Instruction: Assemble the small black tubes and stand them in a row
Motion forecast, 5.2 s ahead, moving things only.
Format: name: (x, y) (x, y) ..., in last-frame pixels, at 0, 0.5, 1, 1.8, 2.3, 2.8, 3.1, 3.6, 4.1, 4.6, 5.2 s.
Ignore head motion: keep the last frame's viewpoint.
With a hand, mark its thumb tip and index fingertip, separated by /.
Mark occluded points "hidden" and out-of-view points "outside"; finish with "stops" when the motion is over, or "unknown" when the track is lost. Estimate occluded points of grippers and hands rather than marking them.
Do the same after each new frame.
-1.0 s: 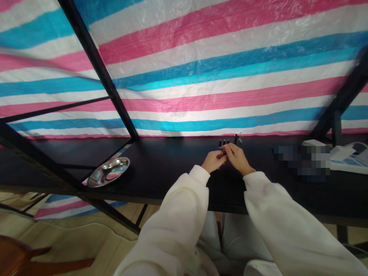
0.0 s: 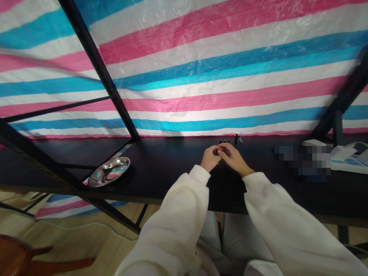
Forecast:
small black tube: (217, 152) (217, 152) (217, 153) (212, 151) (213, 146) (215, 143) stops
left hand: (224, 155)/(224, 152) (223, 154)/(222, 152) (223, 155)/(223, 153) (216, 153)/(216, 153) (215, 153)/(214, 153) (217, 149)/(216, 149) (218, 149)/(216, 148) (210, 157)/(208, 155) (214, 154)/(213, 155) (217, 155)/(216, 157) (219, 156)/(218, 159)
right hand: (220, 151)/(218, 147) (219, 152)/(220, 151) (219, 153)/(219, 151) (225, 146)/(225, 145) (240, 142)/(239, 139) (239, 142)/(238, 140) (240, 142)/(238, 140) (238, 143)/(236, 140) (233, 146)/(230, 144) (239, 152)/(240, 154) (240, 139)/(244, 141)

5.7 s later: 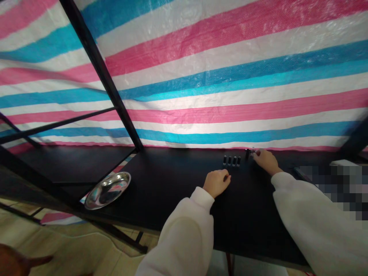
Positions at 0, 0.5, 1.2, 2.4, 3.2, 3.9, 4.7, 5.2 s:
small black tube: hidden hidden (249, 152) (231, 170) (231, 174) (227, 176) (222, 171) (219, 167)
left hand: (230, 177)/(228, 180) (230, 177)/(228, 181) (231, 176)/(228, 180) (233, 170)/(229, 170) (239, 175)/(236, 171) (235, 178)/(238, 174) (227, 174)/(226, 172) (220, 171)/(219, 171)
right hand: (254, 154)/(256, 156) (249, 154)/(251, 151) (248, 154)/(251, 153) (234, 168)/(234, 171) (237, 168)/(235, 171) (230, 176)/(226, 166) (251, 170)/(243, 164) (262, 165)/(254, 161)

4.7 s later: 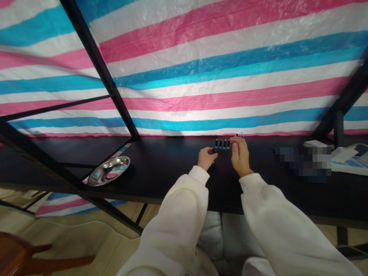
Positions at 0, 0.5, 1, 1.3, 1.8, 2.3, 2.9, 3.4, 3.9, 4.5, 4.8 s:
small black tube: (213, 151) (210, 149) (211, 143) stops
left hand: (217, 154)/(216, 153) (211, 153)/(211, 154) (212, 150)/(211, 149) (213, 148)/(212, 148) (209, 154)/(206, 153) (210, 151)/(211, 150) (211, 152)/(213, 151) (212, 152)/(214, 152) stops
right hand: (235, 145)/(230, 141) (244, 141)/(238, 139) (246, 141)/(240, 139) (246, 141)/(239, 140) (249, 140)/(244, 139) (244, 145)/(247, 141) (236, 141)/(239, 137) (233, 140)/(235, 137) (231, 142)/(233, 139) (234, 139)/(235, 139) (237, 134)/(238, 134)

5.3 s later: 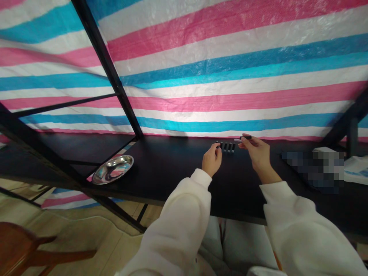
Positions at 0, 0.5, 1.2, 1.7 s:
small black tube: (247, 136) (230, 149) (225, 155) (220, 154)
small clear tube insert: (237, 140) (224, 150) (230, 149) (233, 148)
left hand: (220, 149)/(220, 146) (228, 155)/(223, 149) (228, 157)/(227, 153) (223, 153)/(224, 152)
right hand: (242, 138)/(242, 135) (232, 153)/(228, 147) (229, 156)/(224, 149) (238, 149)/(236, 144)

